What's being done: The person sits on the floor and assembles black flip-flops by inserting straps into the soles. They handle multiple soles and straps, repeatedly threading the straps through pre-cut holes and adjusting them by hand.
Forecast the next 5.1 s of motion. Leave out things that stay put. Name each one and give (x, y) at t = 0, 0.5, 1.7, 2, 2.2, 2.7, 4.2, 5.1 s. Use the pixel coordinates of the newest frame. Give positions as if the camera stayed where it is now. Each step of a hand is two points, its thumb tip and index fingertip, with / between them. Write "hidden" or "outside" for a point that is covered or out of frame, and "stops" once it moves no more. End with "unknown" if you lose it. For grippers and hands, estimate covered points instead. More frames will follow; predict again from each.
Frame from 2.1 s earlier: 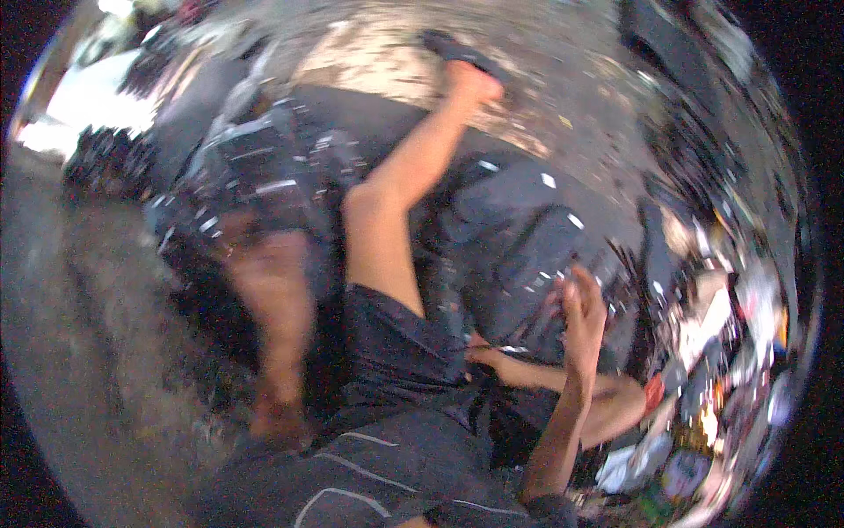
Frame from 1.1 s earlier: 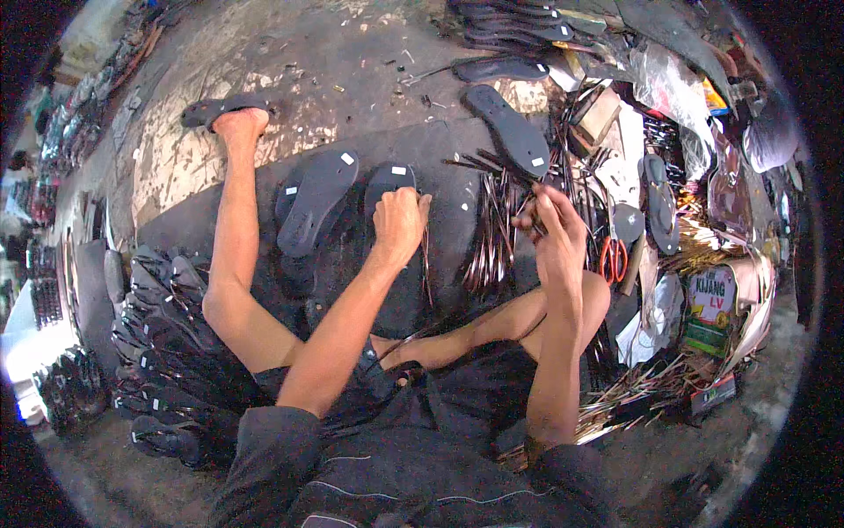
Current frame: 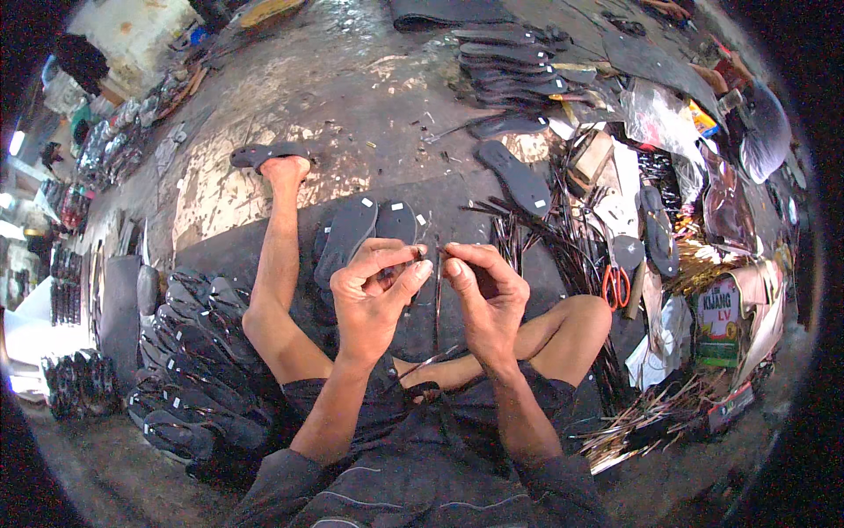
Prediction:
black flip-flop sole with white sticker: (397, 224) (397, 224) (403, 260) (412, 277) (411, 278) (414, 280) (381, 241) (372, 231)
thin glossy dark strap: (448, 256) (437, 277) (428, 267) (441, 285) hidden hidden (425, 228) (417, 204)
left hand: (418, 267)/(418, 251) (413, 271)/(417, 262) (411, 274)/(404, 258) (409, 289)/(405, 260) (402, 288)/(398, 257) (408, 291)/(405, 258) (387, 286)/(371, 246) (386, 271)/(387, 254)
right hand: (446, 267)/(445, 251) (432, 279)/(427, 255) (425, 269)/(431, 258) (419, 278)/(431, 264) (421, 287)/(422, 272) (423, 290)/(421, 273) (457, 260)/(455, 246) (409, 270)/(420, 260)

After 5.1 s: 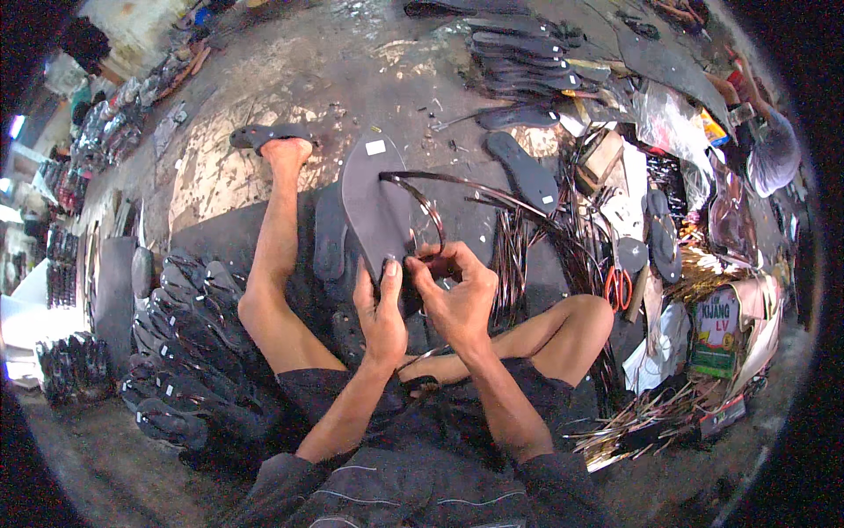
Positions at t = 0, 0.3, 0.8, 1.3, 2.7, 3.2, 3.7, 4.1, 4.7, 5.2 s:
black flip-flop sole with white sticker: (377, 218) (383, 223) (410, 255) (375, 240) (393, 260) (352, 238) (276, 357) (175, 414) stops
thin glossy dark strap: (425, 191) (414, 193) (437, 242) (411, 271) (429, 272) (393, 247) hidden hidden hidden hidden
thin glossy dark strap: (426, 355) (426, 355) (426, 355) (426, 355) (426, 355) (426, 355) (425, 356) (424, 357) (424, 358) (442, 284)
left hand: (390, 260)/(391, 242) (388, 259)/(393, 238) (385, 293)/(385, 253) (383, 247)/(374, 231) (399, 271)/(387, 252) (358, 250)/(346, 234) (295, 365)/(305, 358) (216, 386)/(232, 373) (425, 236)/(410, 229) (352, 237)/(348, 227)
right hand: (414, 259)/(426, 250) (437, 255)/(434, 245) (490, 255)/(494, 247) (426, 251)/(431, 238) (422, 254)/(426, 244) (432, 259)/(452, 212) (415, 273)/(421, 211) (479, 225)/(483, 216) (439, 339)/(434, 331) (435, 284)/(435, 283)

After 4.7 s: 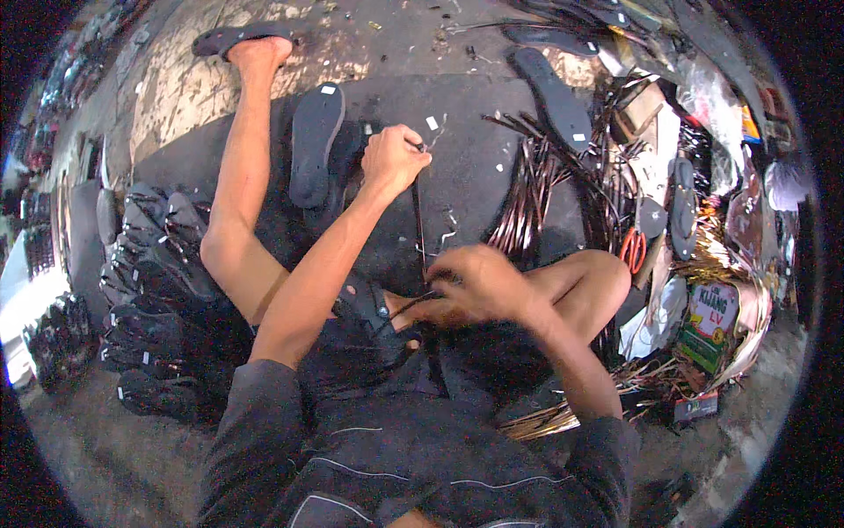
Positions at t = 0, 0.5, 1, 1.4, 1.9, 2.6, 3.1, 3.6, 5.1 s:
black flip-flop sole with white sticker: (315, 143) (315, 143) (315, 143) (315, 143) (345, 123) (386, 154) (386, 154) (386, 154) (411, 183)
black flip-flop sole with white sticker: (343, 172) (343, 172) (343, 172) (343, 172) (371, 176) (399, 181) (469, 195) stops
thin glossy dark strap: (419, 301) (464, 237) (429, 235) (429, 219) (486, 192) (541, 213) (526, 230) (497, 222) (463, 206)
left hand: (427, 153)/(410, 144) (342, 163)/(337, 148) (389, 217)/(394, 187) (412, 212)/(418, 184) (362, 141)/(358, 135) (433, 166)/(428, 135) (448, 225)/(448, 201) (447, 209)/(449, 179) (418, 208)/(415, 179)
right hand: (439, 281)/(434, 270) (450, 230)/(448, 226) (424, 225)/(423, 191) (429, 215)/(429, 192) (453, 193)/(461, 177) (498, 176)/(496, 168) (492, 212)/(499, 198) (481, 203)/(488, 188) (448, 203)/(456, 189)

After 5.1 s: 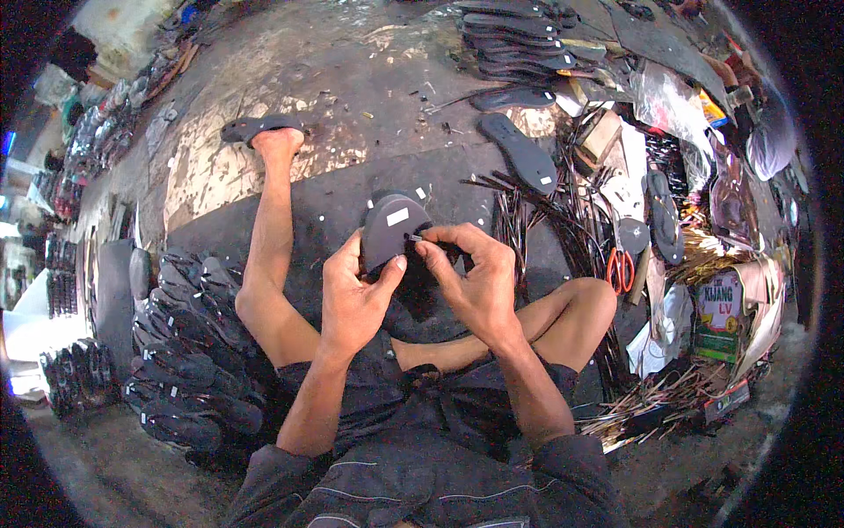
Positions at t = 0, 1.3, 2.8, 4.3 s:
black flip-flop sole with white sticker: (394, 238) (412, 252) (399, 239) (397, 214)
thin glossy dark strap: (422, 242) hidden (438, 222) (410, 193)
left hand: (401, 256)/(397, 234) (403, 266)/(397, 226) (377, 296)/(373, 232) (388, 254)/(404, 233)
right hand: (422, 248)/(427, 237) (430, 262)/(420, 241) (449, 229)/(450, 216) (443, 254)/(432, 246)

